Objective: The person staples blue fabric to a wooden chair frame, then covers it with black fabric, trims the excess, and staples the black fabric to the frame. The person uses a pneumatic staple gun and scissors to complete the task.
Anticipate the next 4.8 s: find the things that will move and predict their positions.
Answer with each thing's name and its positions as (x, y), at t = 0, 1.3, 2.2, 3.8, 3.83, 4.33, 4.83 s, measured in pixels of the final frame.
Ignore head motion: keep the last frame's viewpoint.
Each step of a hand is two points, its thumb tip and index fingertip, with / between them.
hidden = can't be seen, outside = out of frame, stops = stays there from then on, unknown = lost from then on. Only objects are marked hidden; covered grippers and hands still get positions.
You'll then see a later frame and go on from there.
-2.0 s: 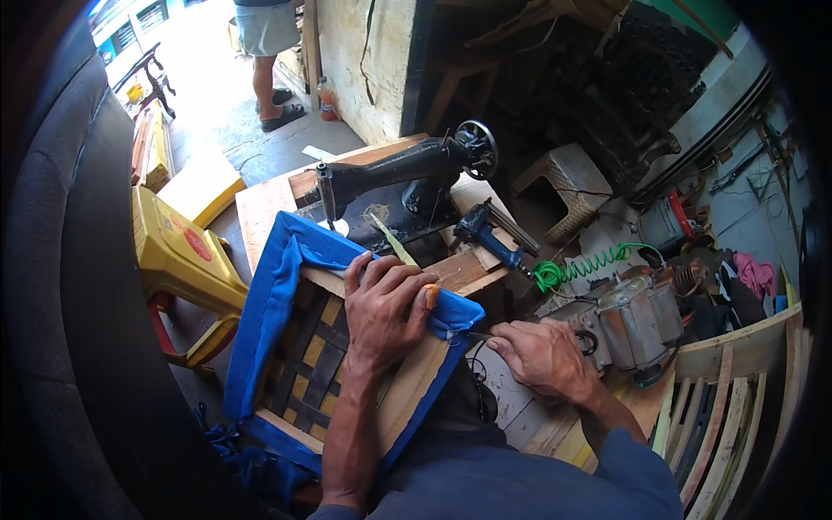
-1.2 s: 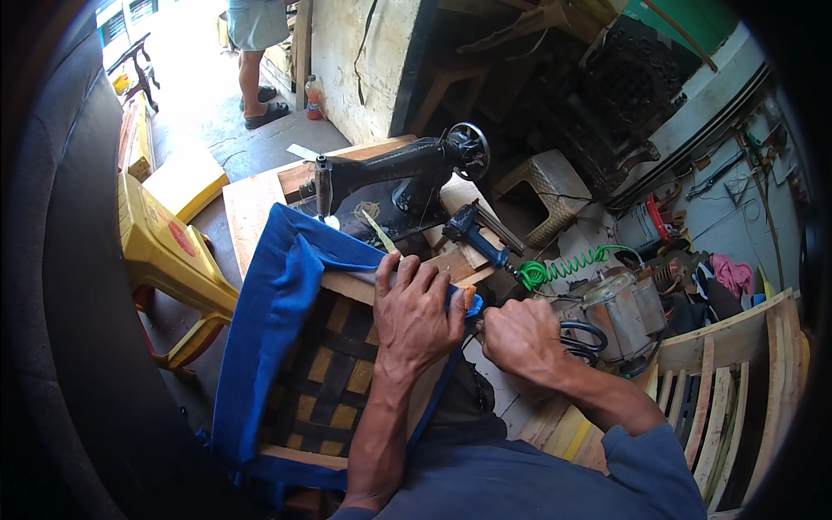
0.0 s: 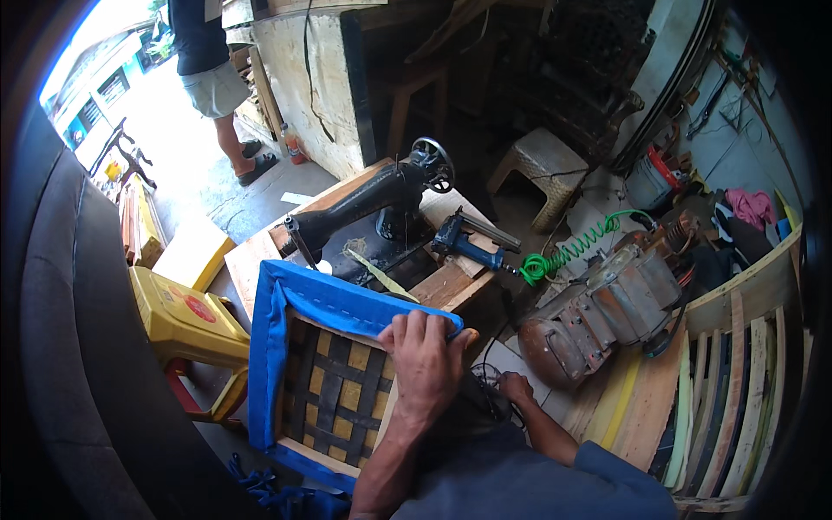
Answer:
wooden seat frame with blue fabric: (348, 380) (360, 366) (345, 365) (346, 389) (347, 389) (340, 381) (346, 376)
blue pneumatic staple gun: (468, 240) (468, 240) (468, 240) (497, 314) (502, 325) (485, 346) (520, 358)
black-handled scissors: (494, 380) hidden hidden (512, 399) stops
left hand: (467, 334)/(447, 326) (409, 341)/(403, 348) (434, 379)/(409, 342) (459, 370)/(432, 337) (460, 370)/(433, 336) (456, 362)/(431, 329) (460, 374)/(444, 343)
right hand: (497, 376)/(500, 381) (432, 345)/(438, 328) (401, 332)/(379, 294) (499, 327)/(495, 301) (500, 334)/(496, 306) (491, 358)/(497, 326) (514, 375)/(514, 339)

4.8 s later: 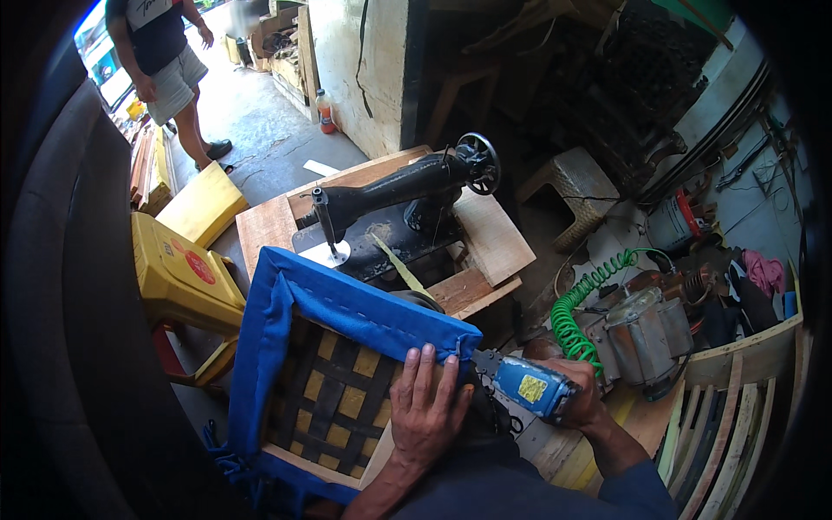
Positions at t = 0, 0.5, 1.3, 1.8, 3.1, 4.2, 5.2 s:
wooden seat frame with blue fabric: (346, 377) (342, 379) (336, 384) (345, 376) (332, 386) (424, 483) (398, 392)
blue pneumatic staple gun: (528, 385) (500, 387) (507, 369) (519, 380) (492, 360) hidden hidden
left hand: (465, 391)/(457, 359) (459, 388)/(445, 356) (456, 386)/(450, 359) (454, 385)/(455, 361) (340, 396)/(336, 377) outside/(261, 475) (290, 455)/(280, 410)
right hand: (520, 401)/(528, 366) (502, 406)/(514, 367) (518, 384)/(519, 356) (520, 394)/(523, 358) (491, 365)/(492, 358) (729, 172)/(599, 133) (530, 351)/(503, 337)

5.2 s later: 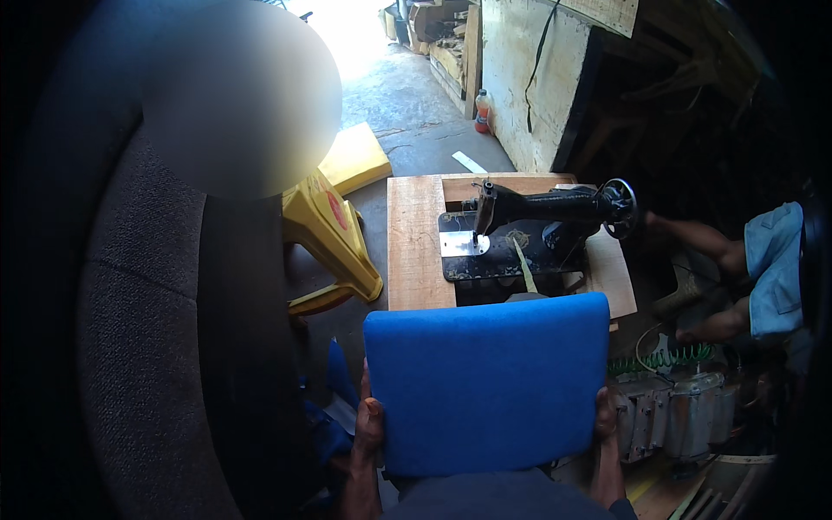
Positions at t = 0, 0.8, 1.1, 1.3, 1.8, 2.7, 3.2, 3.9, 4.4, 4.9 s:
wooden seat frame with blue fabric: (487, 383) (502, 372) (491, 368) (502, 365) (500, 371) (500, 391) (503, 397) (539, 384) (554, 384) (503, 373)
left hand: (369, 402)/(371, 361) (396, 360)/(387, 327) (353, 347)/(384, 324) (367, 346)/(386, 328) (389, 299)/(393, 281) (490, 329)/(480, 309) (478, 311)/(467, 311) (581, 356)/(595, 313) (583, 343)/(578, 300) (567, 451)/(574, 427)
right hand: (605, 391)/(587, 372) (616, 378)/(592, 365) (660, 374)/(646, 335) (594, 387)/(612, 332) (603, 316)/(603, 298) (515, 332)/(520, 313) (544, 305)/(558, 307) (541, 373)/(595, 328) (546, 404)/(582, 380) (613, 314)/(620, 295)

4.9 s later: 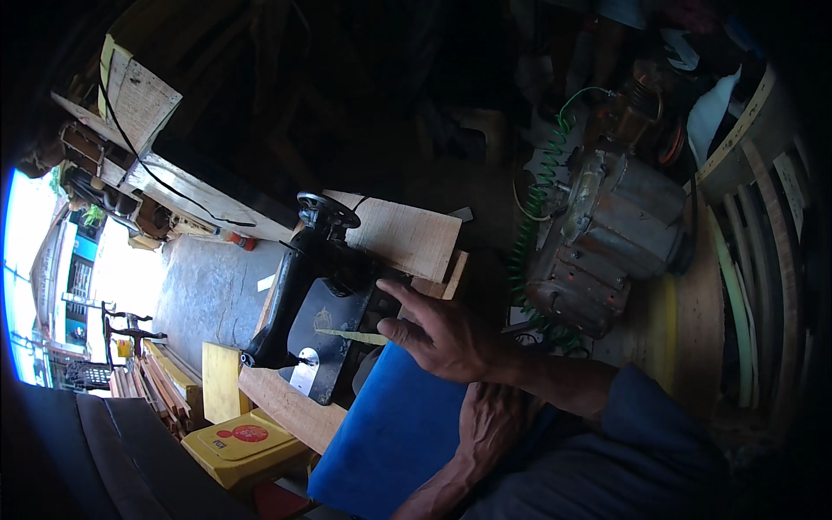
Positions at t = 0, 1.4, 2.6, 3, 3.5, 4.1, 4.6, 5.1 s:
wooden seat frame with blue fabric: (410, 435) outside outside outside outside outside outside outside
blue pneumatic staple gun: hidden hidden hidden hidden hidden (499, 391) (535, 342) (552, 332)
left hand: (538, 402)/(522, 377) outside/(274, 487) outside outside outside outside outside outside
right hand: (386, 340)/(388, 293) outside/(331, 502) outside outside outside outside (529, 361)/(531, 338) (522, 337)/(525, 325)

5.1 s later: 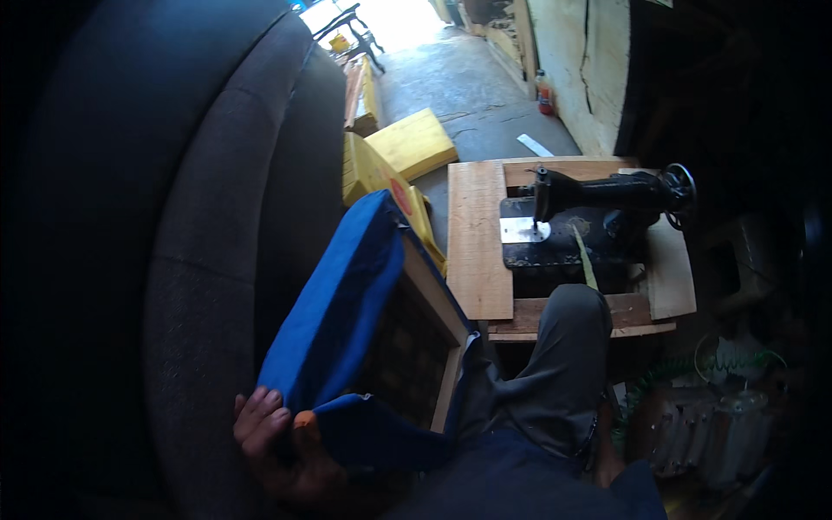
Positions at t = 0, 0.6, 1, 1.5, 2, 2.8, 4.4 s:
wooden seat frame with blue fabric: (377, 338) (371, 349) (364, 346) (363, 341) (357, 357) (364, 363) (529, 342)
blue pneumatic staple gun: (598, 429) (577, 367) (435, 457) (434, 434) (436, 447) (449, 445) (761, 302)
left hand: (302, 417)/(278, 417) (351, 417)/(269, 406) (351, 421)/(276, 409) (362, 438)/(279, 415) outside/(283, 413) (276, 519)/(277, 409) (388, 416)/(389, 397)
right hand: (590, 406)/(599, 403) (554, 406)/(557, 362) (433, 497)/(402, 437) (445, 478)/(410, 423) (438, 478)/(413, 428) (453, 474)/(438, 431) (740, 330)/(741, 312)

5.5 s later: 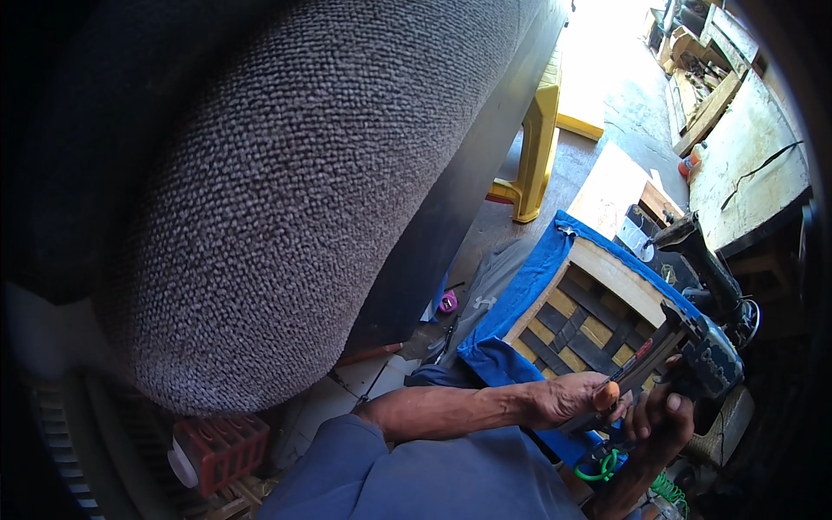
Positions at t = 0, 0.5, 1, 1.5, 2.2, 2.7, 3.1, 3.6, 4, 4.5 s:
wooden seat frame with blue fabric: (578, 331) (578, 331) (578, 331) (578, 331) (578, 331) (578, 331) (578, 331) (595, 345) (587, 348) (587, 346)
blue pneumatic staple gun: (686, 361) (705, 387) (700, 405) (689, 429) (681, 436) (686, 471) outside (718, 436) (706, 391) (701, 387)
left hand: (600, 391)/(615, 421) (408, 330)/(414, 321) (339, 318)/(336, 317) (386, 371)/(381, 368) (666, 414)/(673, 404) (656, 336)/(678, 388) (730, 366)/(743, 327) (688, 369)/(694, 361) (675, 381)/(683, 369) (676, 375)/(679, 368)
right hand: (674, 399)/(666, 357) (726, 407)/(713, 399) (717, 424)/(702, 422) (693, 447)/(702, 408) (669, 460)/(682, 425) (688, 488)/(707, 464) outside/(699, 508) (700, 450)/(711, 441) (701, 412)/(705, 411) (696, 411)/(698, 411)

